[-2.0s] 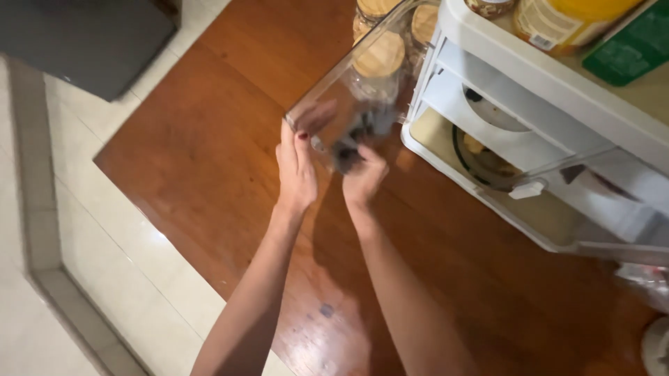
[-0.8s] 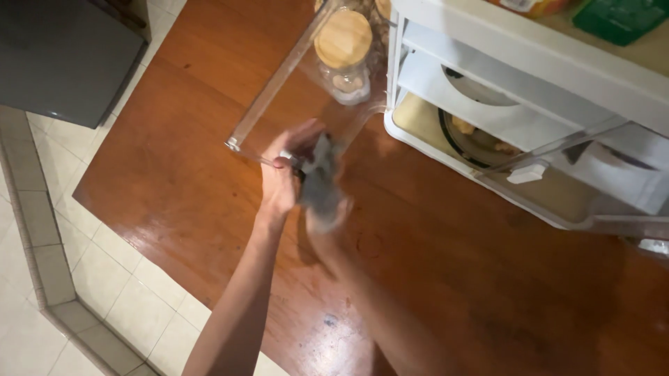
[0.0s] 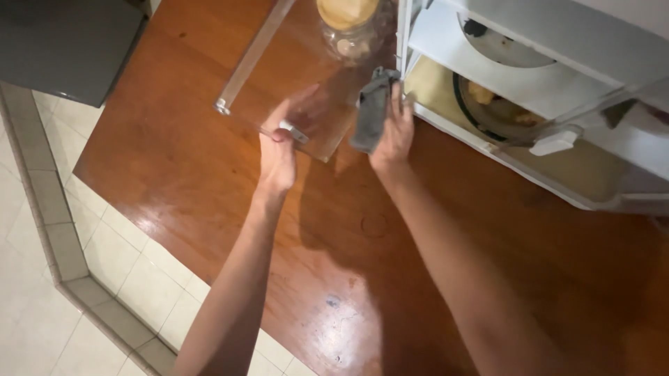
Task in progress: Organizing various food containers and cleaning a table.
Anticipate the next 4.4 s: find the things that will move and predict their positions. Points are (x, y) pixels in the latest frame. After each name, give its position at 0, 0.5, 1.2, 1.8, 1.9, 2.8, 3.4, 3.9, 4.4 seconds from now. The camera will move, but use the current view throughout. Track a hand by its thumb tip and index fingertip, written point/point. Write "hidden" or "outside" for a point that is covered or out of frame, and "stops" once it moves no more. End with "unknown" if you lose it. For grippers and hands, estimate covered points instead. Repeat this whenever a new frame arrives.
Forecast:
gray cleaning cloth: (373, 109) (335, 170) (340, 150) (346, 24) (356, 38) (286, 128) (272, 127) (512, 260) (514, 315)
clear plastic cabinet door: (308, 71) (309, 64) (319, 63) (322, 47) (320, 53) (327, 59) outside (465, 91) (487, 83)
left hand: (272, 136)/(314, 88) (271, 128)/(312, 84) (271, 156)/(269, 84) (252, 140)/(265, 80) (266, 148)/(271, 90) (305, 136)/(279, 85) (326, 164)/(320, 126) (497, 160)/(494, 106) (544, 146)/(535, 87)
right hand: (393, 106)/(399, 81) (372, 146)/(371, 138) (349, 148)/(354, 139) (316, 60)/(328, 27) (340, 62)/(354, 36) (295, 151)/(286, 141) (331, 133)/(289, 117) (545, 291)/(541, 274) (560, 339)/(553, 322)

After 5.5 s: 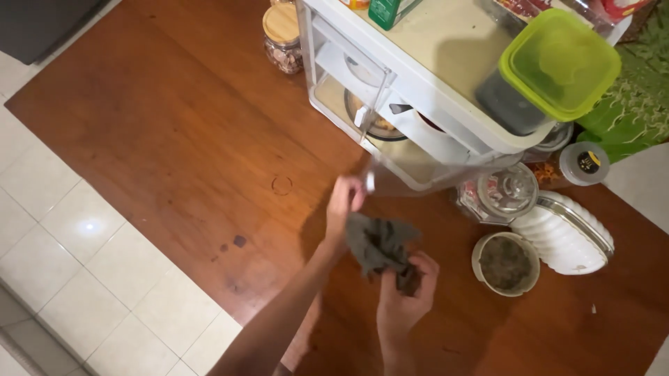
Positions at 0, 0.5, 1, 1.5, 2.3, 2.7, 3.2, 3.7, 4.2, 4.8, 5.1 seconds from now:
gray cleaning cloth: (383, 249) (342, 248) (339, 198) (495, 232) (511, 213) (463, 222) (410, 257) (420, 187) (325, 186) (330, 129) (332, 130)
clear plastic cabinet door: (439, 178) (423, 193) (458, 210) (471, 211) (473, 213) (475, 210) (469, 207) (458, 205) (417, 169) (424, 157) (424, 178)
left hand: (362, 195)/(361, 188) (335, 260)/(332, 232) (331, 215)/(340, 184) (467, 255)/(493, 229) (484, 226)/(498, 223) (442, 235)/(445, 234) (407, 252)/(409, 257) (407, 194)/(422, 187) (329, 177)/(336, 168) (334, 114)/(338, 115) (335, 116)/(339, 114)
right hand: (394, 266)/(414, 257) (406, 257)/(449, 240) (508, 276)/(529, 255) (507, 283)/(517, 256) (494, 284)/(504, 257) (492, 280)/(505, 254) (480, 267)/(493, 246) (467, 265)/(482, 242) (372, 179)/(427, 183) (391, 131)/(420, 147) (359, 164)/(360, 157)

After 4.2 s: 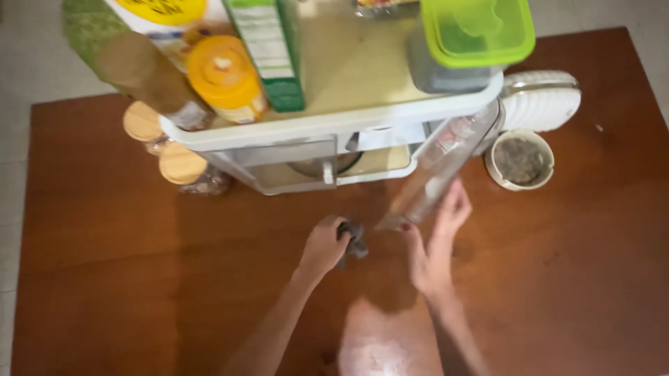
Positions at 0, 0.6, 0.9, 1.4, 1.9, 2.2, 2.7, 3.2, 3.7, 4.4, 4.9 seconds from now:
gray cleaning cloth: (352, 240) (316, 198) (317, 197) (364, 189) (413, 143) (460, 136) (385, 171) (372, 76) (365, 55) (364, 46) (380, 69)
clear plastic cabinet door: (439, 172) (417, 151) (414, 159) (397, 150) stops
left hand: (348, 231)/(345, 218) (311, 186)/(313, 183) (312, 187)/(312, 180) (326, 201)/(324, 175) (337, 142)/(319, 119) (334, 135)/(319, 115) (324, 133)/(316, 117) (324, 144)/(317, 125) (331, 139)/(322, 119) stops
right hand: (413, 215)/(463, 178) (372, 157)/(408, 148) (356, 196)/(350, 190) (381, 205)/(380, 199) (385, 152)/(398, 138) (429, 138)/(452, 126) (392, 168)/(393, 163) (347, 111)/(332, 79) (350, 82)/(341, 68) (353, 99)/(333, 80) (384, 117)/(360, 88)

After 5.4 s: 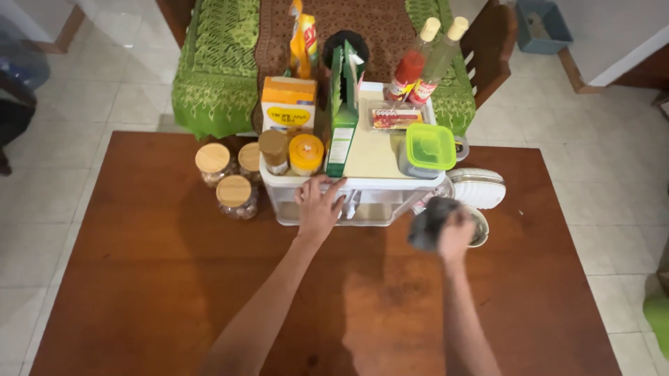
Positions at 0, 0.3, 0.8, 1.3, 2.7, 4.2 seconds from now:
gray cleaning cloth: (432, 222) (419, 223) (314, 302) (291, 322) stops
clear plastic cabinet door: (382, 206) (382, 206) (382, 206) (382, 206) (379, 220) (378, 223)
left hand: (341, 199)/(343, 182) (337, 241)/(339, 225) (314, 314)/(305, 289) (289, 281)/(292, 261) (284, 265)/(284, 242) (285, 282)/(285, 258)
right hand: (447, 210)/(440, 196) (437, 203)/(435, 197) (330, 285)/(332, 280) (344, 268)/(343, 257) (370, 260)/(368, 239) (370, 274)/(369, 252)

